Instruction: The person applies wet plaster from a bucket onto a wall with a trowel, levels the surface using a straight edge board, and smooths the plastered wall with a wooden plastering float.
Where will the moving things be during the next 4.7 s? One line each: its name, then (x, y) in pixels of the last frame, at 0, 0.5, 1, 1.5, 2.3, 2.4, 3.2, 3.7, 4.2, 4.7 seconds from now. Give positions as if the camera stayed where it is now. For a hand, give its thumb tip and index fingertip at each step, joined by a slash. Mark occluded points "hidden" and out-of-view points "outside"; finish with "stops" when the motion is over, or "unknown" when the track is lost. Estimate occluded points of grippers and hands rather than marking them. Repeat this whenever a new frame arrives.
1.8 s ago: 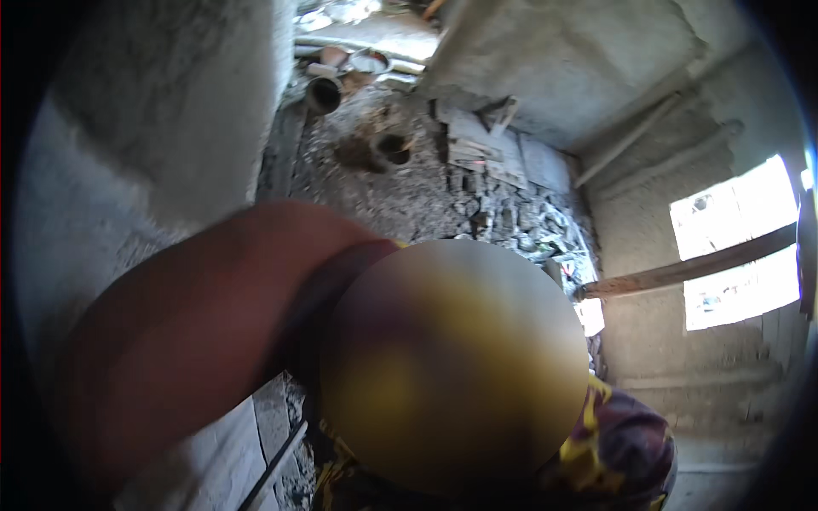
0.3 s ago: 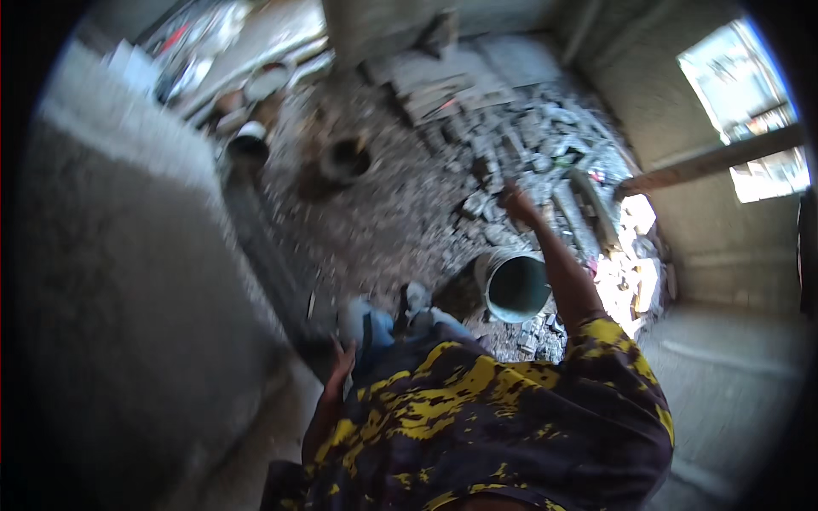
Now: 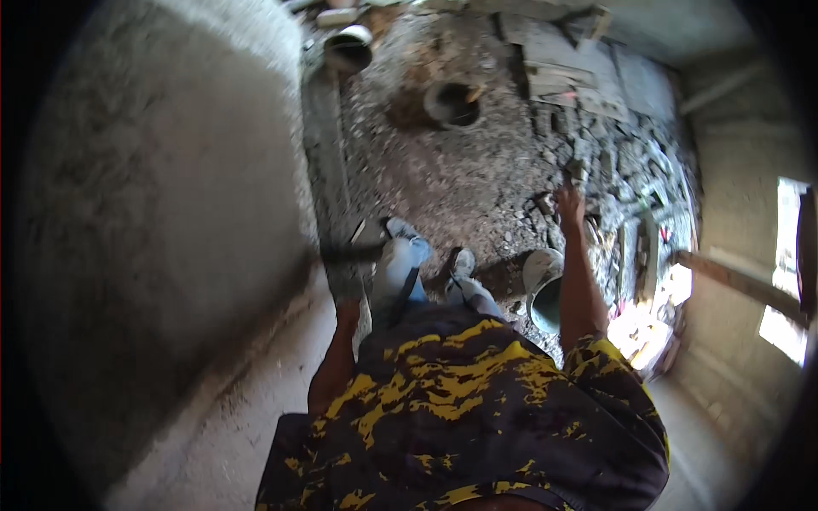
dark plaster bucket with wire handle: (451, 105) (451, 105) (451, 105) (440, 105) (388, 147) (384, 151) (366, 231) (407, 279) (363, 349) (334, 404)
metal trowel with wooden handle: (469, 97) (469, 97) (469, 97) (458, 116) (426, 135) (426, 155) (419, 238) (437, 271) (516, 236) (282, 335)
left hand: (359, 296)/(356, 296) (362, 221)/(359, 221) (426, 188)/(415, 195) (437, 125)/(435, 126) (392, 170)/(385, 168) (388, 174)/(380, 169) (375, 255)/(352, 237) (399, 302)/(392, 294) (361, 370)/(352, 362) (344, 415)/(330, 407)
right hand: (550, 194)/(550, 193) (483, 160)/(483, 160) (459, 101)/(456, 109) (464, 117)/(473, 118) (430, 142)/(433, 142) (429, 151)/(433, 152) (428, 236)/(434, 237) (470, 289)/(463, 279) (518, 263)/(513, 260) (297, 362)/(300, 359)

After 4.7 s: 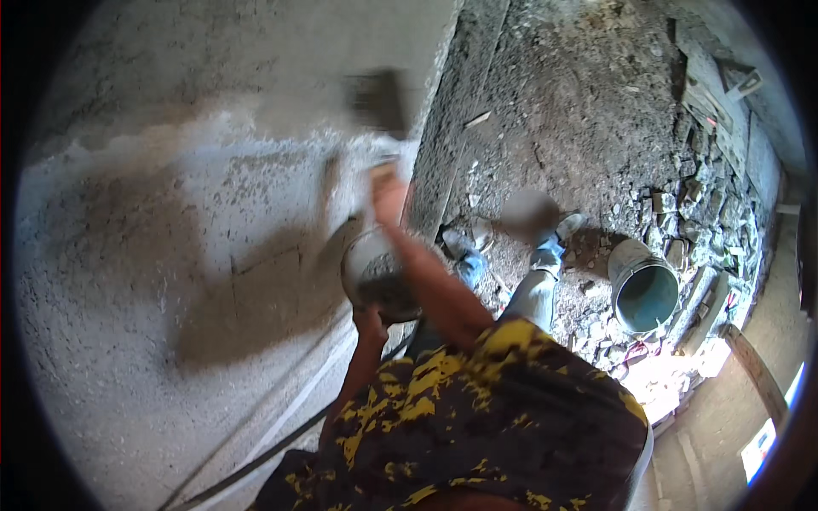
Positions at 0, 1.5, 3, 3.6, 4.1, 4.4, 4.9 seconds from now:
dark plaster bucket with wire handle: (386, 272) (449, 243) (495, 241) (458, 243) (364, 283) (363, 282) (488, 263)
metal trowel with wooden handle: (382, 132) (676, 209) (519, 240) (732, 183) (304, 168) (411, 254) (491, 255)
left hand: (381, 300)/(367, 282) (412, 268)/(400, 249) (454, 266)/(441, 249) (424, 268)/(404, 245) (366, 297)/(351, 279) (361, 297)/(344, 279) (439, 280)/(425, 255)
right hand: (384, 175)/(389, 175) (662, 245)/(653, 236) (538, 267)/(540, 257) (717, 220)/(704, 205) (358, 224)/(365, 202) (435, 281)/(439, 269) (521, 283)/(511, 263)

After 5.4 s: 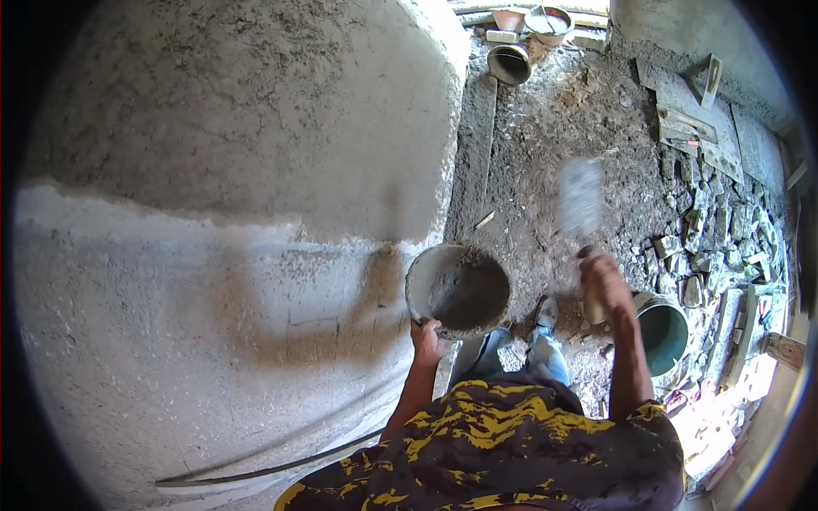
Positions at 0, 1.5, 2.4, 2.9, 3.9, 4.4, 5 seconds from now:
dark plaster bucket with wire handle: (458, 291) (468, 202) (430, 263) (425, 255) (468, 203) (482, 257) (457, 220)
metal trowel with wooden handle: (584, 227) (483, 210) (427, 73) (448, 234) (603, 88) (547, 147) (473, 220)
left hand: (436, 324)/(426, 307) (449, 235)/(435, 222) (418, 297)/(402, 287) (412, 284)/(398, 273) (453, 229)/(439, 218) (434, 278)/(421, 272) (444, 249)/(431, 239)
right hand: (593, 260)/(585, 260) (510, 220)/(514, 223) (454, 115)/(460, 125) (467, 242)/(470, 241) (609, 110)/(607, 119) (474, 147)/(479, 148) (493, 227)/(496, 228)

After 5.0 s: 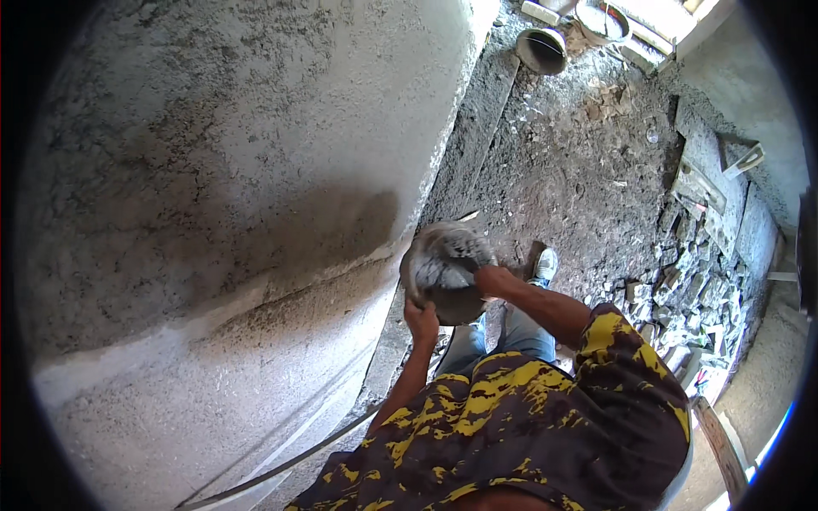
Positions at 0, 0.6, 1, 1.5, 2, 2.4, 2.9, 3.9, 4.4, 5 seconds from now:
dark plaster bucket with wire handle: (449, 272) (484, 240) (436, 276) (410, 317) (471, 250) (558, 230) (463, 240) (481, 210) (571, 226) (471, 236)
metal trowel with wooden handle: (465, 271) (536, 226) (715, 252) (607, 248) (489, 246) (540, 250) (697, 239) (492, 208) (546, 270) (658, 220)
left hand: (430, 305)/(416, 288) (458, 277)/(442, 255) (410, 306)/(395, 286) (385, 323)/(370, 308) (449, 286)/(435, 265) (496, 271)/(484, 246) (435, 268)/(423, 247) (458, 245)/(446, 224) (518, 255)/(511, 236) (439, 266)/(426, 245)
right hand: (485, 286)/(487, 285) (576, 263)/(567, 257) (681, 236)/(678, 241) (386, 267)/(392, 254) (514, 281)/(514, 279) (565, 278)/(565, 269) (678, 256)/(675, 251) (515, 225)/(516, 227) (572, 278)/(567, 274) (652, 238)/(645, 239)

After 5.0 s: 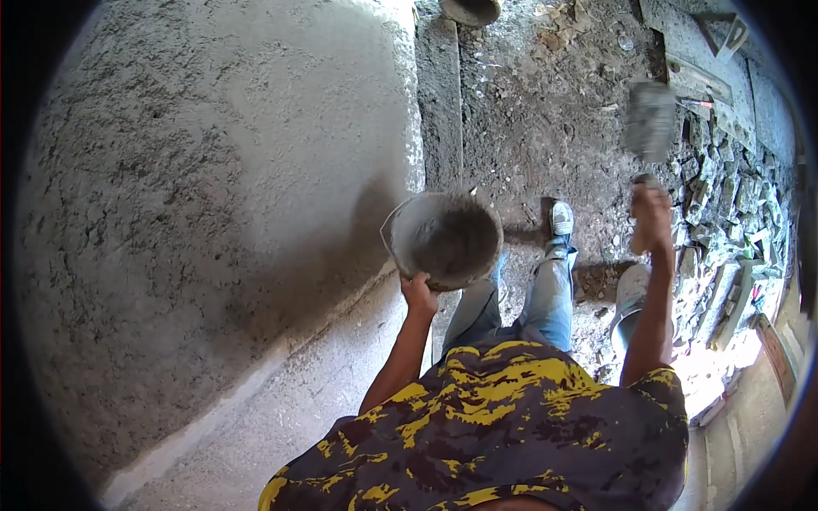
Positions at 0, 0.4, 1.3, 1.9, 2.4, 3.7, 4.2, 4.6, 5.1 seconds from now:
dark plaster bucket with wire handle: (445, 240) (426, 253) (521, 200) (457, 245) (450, 264) (512, 140) stops
metal trowel with wooden handle: (648, 151) (413, 130) (522, 236) (648, 161) hidden (536, 143) stops
long wooden plastering float: (699, 80) (699, 80) (699, 80) (699, 80) (699, 80) (699, 80) (699, 80) (699, 80) (680, 84)
left hand: (424, 278)/(409, 261) (417, 286)/(404, 274) (476, 257)/(460, 239) (435, 278)/(423, 263) (417, 301)/(405, 290) (530, 178)/(520, 173) (578, 220)/(596, 237) (632, 164)/(612, 157) (664, 162)/(631, 160)
right hand: (634, 186)/(630, 186) (438, 164)/(441, 166) (541, 256)/(540, 251) (651, 200)/(642, 196) (395, 233)/(399, 229) (574, 301)/(579, 295) (694, 240)/(688, 243) (707, 139)/(701, 143) (683, 91)/(686, 86)

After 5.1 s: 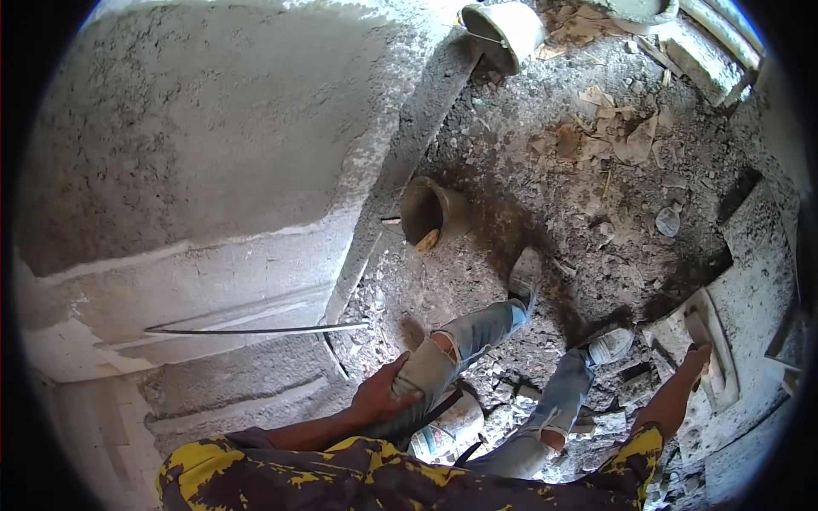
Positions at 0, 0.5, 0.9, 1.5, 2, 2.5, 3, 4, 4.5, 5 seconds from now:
long wooden plastering float: (709, 349) (652, 398) (332, 140) (337, 36) (331, 14) (333, 33) (341, 43) (353, 57) (346, 73) (338, 95)
left hand: (427, 399)/(415, 356) (475, 390)/(476, 363) (362, 171)/(416, 129) (339, 86)/(359, 68) (341, 43)/(372, 49) (342, 54)/(365, 57) (354, 61)/(375, 74) (366, 72)/(383, 89) (358, 87)/(373, 106) (348, 109)/(361, 125)
right hand: (708, 357)/(719, 355) (643, 433)/(675, 412) (319, 147)/(351, 153) unknown

